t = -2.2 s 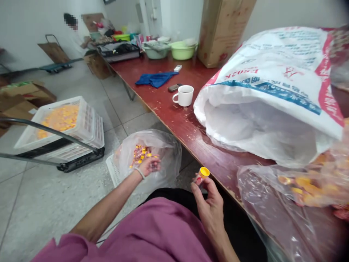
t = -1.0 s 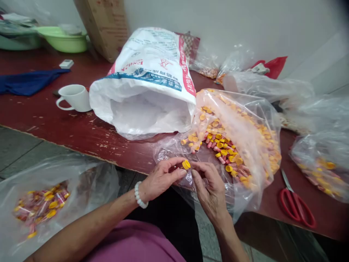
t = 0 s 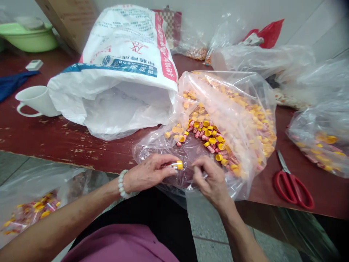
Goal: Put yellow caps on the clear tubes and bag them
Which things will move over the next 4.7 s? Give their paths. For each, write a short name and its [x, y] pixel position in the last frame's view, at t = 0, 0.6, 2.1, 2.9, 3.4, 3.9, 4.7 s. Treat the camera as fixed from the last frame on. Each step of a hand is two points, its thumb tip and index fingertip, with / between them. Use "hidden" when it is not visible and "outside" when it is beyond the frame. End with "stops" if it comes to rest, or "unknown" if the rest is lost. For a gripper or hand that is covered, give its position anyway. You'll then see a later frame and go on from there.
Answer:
yellow cap with pink insert: [178, 165] [180, 163] hidden [200, 162] outside hidden hidden
clear plastic tube: [170, 167] [172, 163] hidden hidden hidden hidden [147, 174]
left hand: [180, 168]/[186, 165] [179, 164]/[191, 159] [201, 160]/[203, 157] [185, 146]/[191, 143] unknown
right hand: [205, 166]/[203, 167] [190, 165]/[188, 168] [206, 148]/[201, 145] [215, 151]/[210, 150] outside [255, 143]/[254, 137] [165, 164]/[166, 159]

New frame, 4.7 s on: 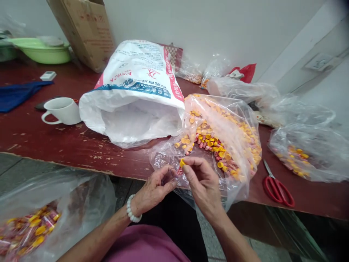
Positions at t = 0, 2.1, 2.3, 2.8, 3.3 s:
clear plastic tube: [172, 175] [133, 119] [138, 137] [140, 173] [135, 184]
yellow cap with pink insert: [181, 165] [135, 117] [139, 135] [141, 166] [135, 173]
yellow cap with pink insert: hidden [204, 163] [190, 155] [159, 165] [151, 174]
clear plastic tube: hidden hidden [149, 135] [153, 176] [145, 188]
left hand: [184, 180]/[183, 177] [145, 120]/[147, 116] [153, 137]/[155, 131] [163, 173]/[167, 166] [156, 177]/[158, 176]
right hand: [193, 165]/[191, 161] [201, 162]/[203, 156] [191, 155]/[194, 147] [157, 179]/[169, 152] [147, 192]/[154, 171]

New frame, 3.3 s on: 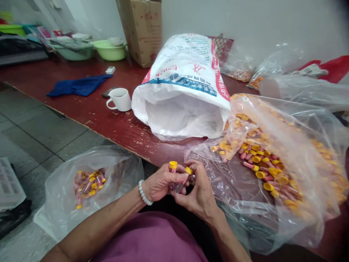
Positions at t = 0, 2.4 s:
left hand: [194, 177]/[194, 175] [112, 153]/[115, 150]
right hand: [181, 187]/[191, 170] [216, 145]/[225, 130]

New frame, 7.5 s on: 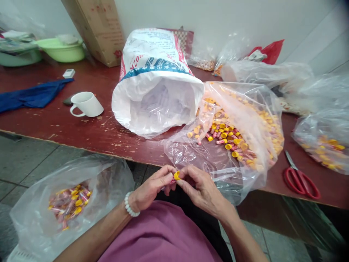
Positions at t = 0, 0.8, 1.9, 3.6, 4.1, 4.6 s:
large translucent plastic bag of capped tubes: [71, 205] [71, 205] [71, 205] [71, 205] [71, 205] [63, 217]
clear plastic tube: [170, 183] [145, 122] [168, 167] hidden hidden hidden
yellow cap with pink insert: [176, 176] [147, 119] [170, 163] [41, 211] hidden hidden
left hand: [178, 172]/[182, 178] [156, 120]/[159, 119] [188, 169]/[189, 162] [69, 193]/[68, 195] [74, 202]/[66, 196] [43, 248]/[22, 247]
right hand: [184, 180]/[184, 182] [203, 137]/[203, 136] [203, 149]/[207, 147] unknown

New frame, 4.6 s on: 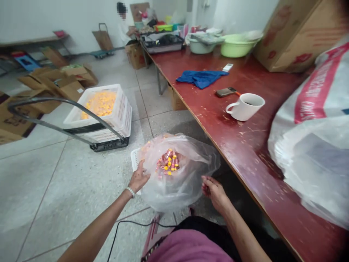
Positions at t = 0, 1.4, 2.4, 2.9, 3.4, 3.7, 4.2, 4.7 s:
large translucent plastic bag of capped tubes: [174, 171] [180, 168] [187, 153] outside stops
left hand: [155, 172]/[149, 159] [132, 157]/[129, 140] [178, 149]/[181, 145] [219, 165]/[213, 168] [348, 182]/[348, 191] outside outside outside
right hand: [208, 175]/[207, 176] [265, 150]/[267, 142] [200, 174]/[214, 154] [223, 242]/[221, 214] unknown

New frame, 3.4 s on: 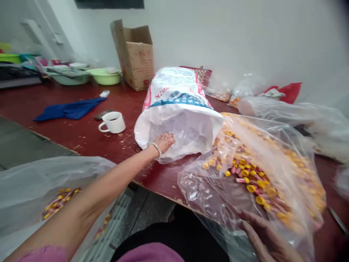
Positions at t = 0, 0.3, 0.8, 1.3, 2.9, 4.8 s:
clear plastic tube: hidden hidden [180, 178] [188, 195] [180, 186] hidden
yellow cap with pink insert: hidden hidden [240, 178] hidden [181, 181] hidden
left hand: [172, 140]/[177, 144] [176, 141]/[178, 141] [194, 186]/[196, 176] [199, 190]/[198, 204] [199, 193]/[198, 180] unknown

